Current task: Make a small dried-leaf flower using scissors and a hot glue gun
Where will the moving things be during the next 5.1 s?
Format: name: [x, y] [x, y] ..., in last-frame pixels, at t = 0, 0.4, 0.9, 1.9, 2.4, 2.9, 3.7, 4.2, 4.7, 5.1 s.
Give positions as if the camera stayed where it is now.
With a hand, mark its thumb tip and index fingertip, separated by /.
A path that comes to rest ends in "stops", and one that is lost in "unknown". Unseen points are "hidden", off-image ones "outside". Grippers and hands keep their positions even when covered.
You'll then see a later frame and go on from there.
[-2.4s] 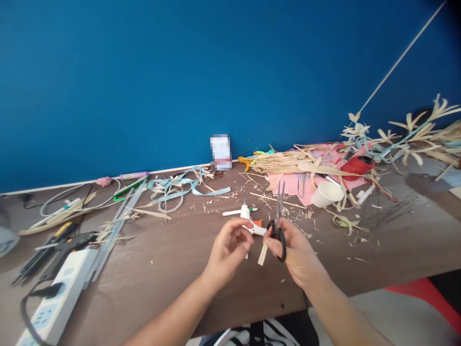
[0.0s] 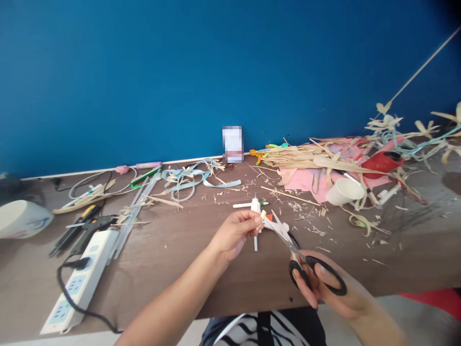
black-handled scissors: [297, 253] [297, 252] [300, 251] [296, 213] [304, 207] [287, 231] [286, 240] [291, 240] [309, 248] [308, 246]
small dried-leaf piece: [263, 216] [266, 219] [269, 222] [274, 228] [269, 217] [255, 209] [256, 214] [259, 213] [260, 219] [261, 220]
left hand: [264, 219]/[262, 227] [267, 222]/[265, 226] [271, 228]/[269, 231] [273, 235]/[273, 239] [279, 220]/[276, 218] [261, 209]/[259, 213] [262, 214]/[260, 220] [264, 213]/[265, 217] [262, 216]/[261, 218] [265, 221]/[266, 222]
right hand: [316, 267]/[293, 259] [316, 262]/[295, 260] [316, 253]/[293, 265] [279, 232]/[286, 222] [280, 214]/[290, 210] [278, 238]/[283, 232] [282, 251]/[294, 249] [284, 250]/[300, 250] [308, 262]/[323, 256] [306, 262]/[323, 254]

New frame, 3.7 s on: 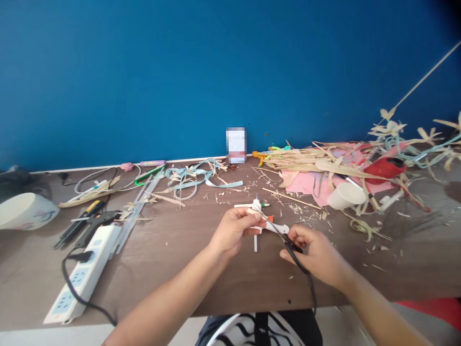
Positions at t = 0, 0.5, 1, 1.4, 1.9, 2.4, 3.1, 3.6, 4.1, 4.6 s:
black-handled scissors: [285, 241] [291, 241] [309, 250] [308, 248] [307, 246] [303, 240] [298, 246] [297, 246] [296, 246] [298, 255]
small dried-leaf piece: [257, 214] [259, 214] [261, 219] [262, 221] [263, 221] [262, 221] [260, 226] stops
left hand: [263, 214]/[261, 220] [265, 213]/[265, 217] [263, 217]/[262, 219] [266, 221]/[266, 222] [267, 220]/[268, 220] [263, 217]/[265, 218] [262, 225]/[262, 225] stops
right hand: [281, 252]/[294, 250] [284, 251]/[299, 251] [307, 264]/[322, 259] [305, 264]/[322, 256] [305, 259]/[320, 253] [302, 255]/[318, 246] [301, 262]/[320, 253] [301, 264]/[316, 254] [299, 261]/[315, 252] [303, 272]/[317, 257]

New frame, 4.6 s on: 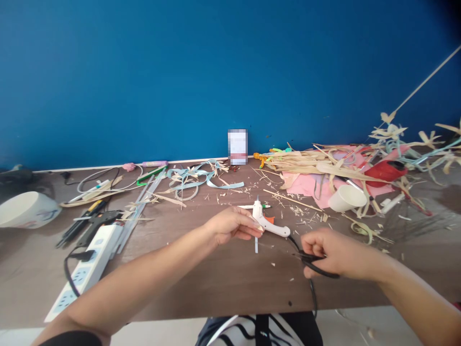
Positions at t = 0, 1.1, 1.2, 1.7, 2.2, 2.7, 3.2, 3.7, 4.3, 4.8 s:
black-handled scissors: [300, 257] [293, 252] [293, 252] [295, 255] [302, 234] [282, 237] [300, 218] [298, 216] [278, 248] [282, 247]
small dried-leaf piece: [261, 229] [264, 238] [264, 238] [265, 240] [273, 243] [275, 249] [281, 242] [284, 248] [265, 221] [264, 216]
left hand: [262, 226]/[261, 226] [272, 243]/[273, 241] [272, 243]/[273, 242] [274, 247]/[276, 243] [278, 249]/[277, 249] [279, 259]/[277, 255] [276, 233]/[290, 247] [283, 245]/[285, 246] [268, 221]/[267, 224] [267, 220]/[264, 222]
right hand: [304, 273]/[318, 259] [298, 265]/[314, 260] [297, 265]/[314, 259] [300, 266]/[317, 262] [289, 249]/[294, 241] [278, 242]/[280, 234] [281, 229]/[285, 224] [283, 230]/[280, 226] [269, 259]/[280, 256] [271, 257]/[287, 256]

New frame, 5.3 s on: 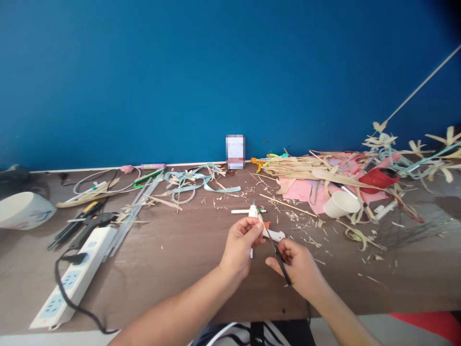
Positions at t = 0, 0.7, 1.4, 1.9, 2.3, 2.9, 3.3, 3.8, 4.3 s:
black-handled scissors: [277, 250] [278, 247] [281, 247] [291, 246] [340, 253] [329, 253] stops
small dried-leaf piece: [260, 219] [264, 220] [271, 224] [267, 223] [251, 214] [240, 207] [236, 206] stops
long thin dried-leaf stem: [287, 205] [287, 205] [287, 205] [287, 205] [287, 205] [287, 205] [281, 205] [229, 209] [231, 204]
left hand: [263, 224]/[261, 227] [267, 223]/[265, 226] [274, 224]/[271, 228] [269, 224]/[266, 227] [254, 214]/[250, 217] [245, 211]/[245, 207] [239, 210]/[237, 212] [236, 213]/[236, 213] [234, 211]/[236, 213]
right hand: [266, 259]/[283, 261] [272, 260]/[287, 262] [272, 258]/[289, 261] [284, 255]/[300, 262] [337, 264]/[355, 265] unknown

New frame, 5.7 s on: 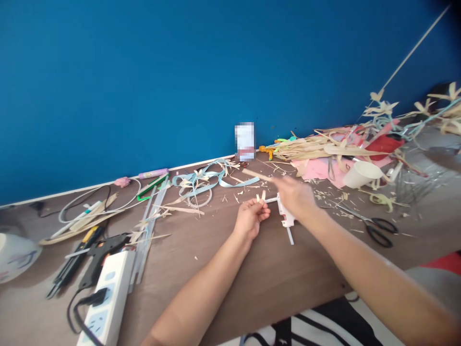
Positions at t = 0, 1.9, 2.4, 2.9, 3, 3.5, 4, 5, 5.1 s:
small dried-leaf piece: [263, 197] hidden hidden [272, 199] [271, 197] [271, 197] [270, 197] [254, 205] [255, 206]
long thin dried-leaf stem: [268, 180] [268, 204] [274, 205] [275, 192] [275, 190] [273, 204] [290, 174] [321, 166] [320, 161]
left hand: [268, 198]/[265, 205] [278, 207]/[277, 209] unknown
right hand: [282, 184]/[274, 178] [271, 202]/[284, 215] [273, 202]/[291, 214] unknown

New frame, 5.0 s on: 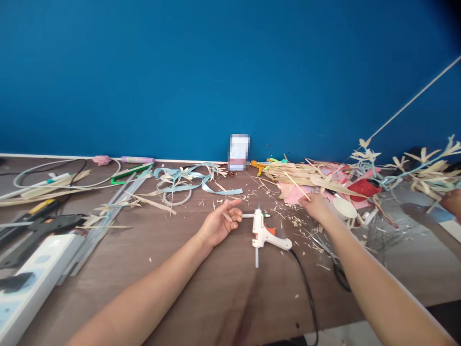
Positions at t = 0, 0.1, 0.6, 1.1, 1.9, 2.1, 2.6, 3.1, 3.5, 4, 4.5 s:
long thin dried-leaf stem: [303, 193] [303, 188] [288, 180] [289, 177] [244, 209] [246, 208] [237, 202] [216, 196] [236, 202] [236, 207] [240, 215]
left hand: [230, 200]/[241, 201] [230, 200]/[242, 201] [229, 198]/[244, 200] [227, 196]/[244, 199] [239, 215]/[245, 204] [245, 219]/[245, 214] [242, 214]/[242, 212] [237, 208]/[236, 210] [238, 209]/[234, 211] [241, 212]/[239, 214] [245, 219]/[245, 221]
right hand: [301, 199]/[303, 205] [299, 196]/[300, 202] [281, 182]/[283, 186] [278, 183]/[276, 185] [245, 219]/[242, 220] [247, 216]/[243, 219] [250, 211]/[239, 203] [236, 199]/[227, 194] [242, 207]/[242, 209] [241, 208]/[245, 215] [243, 213]/[248, 222]

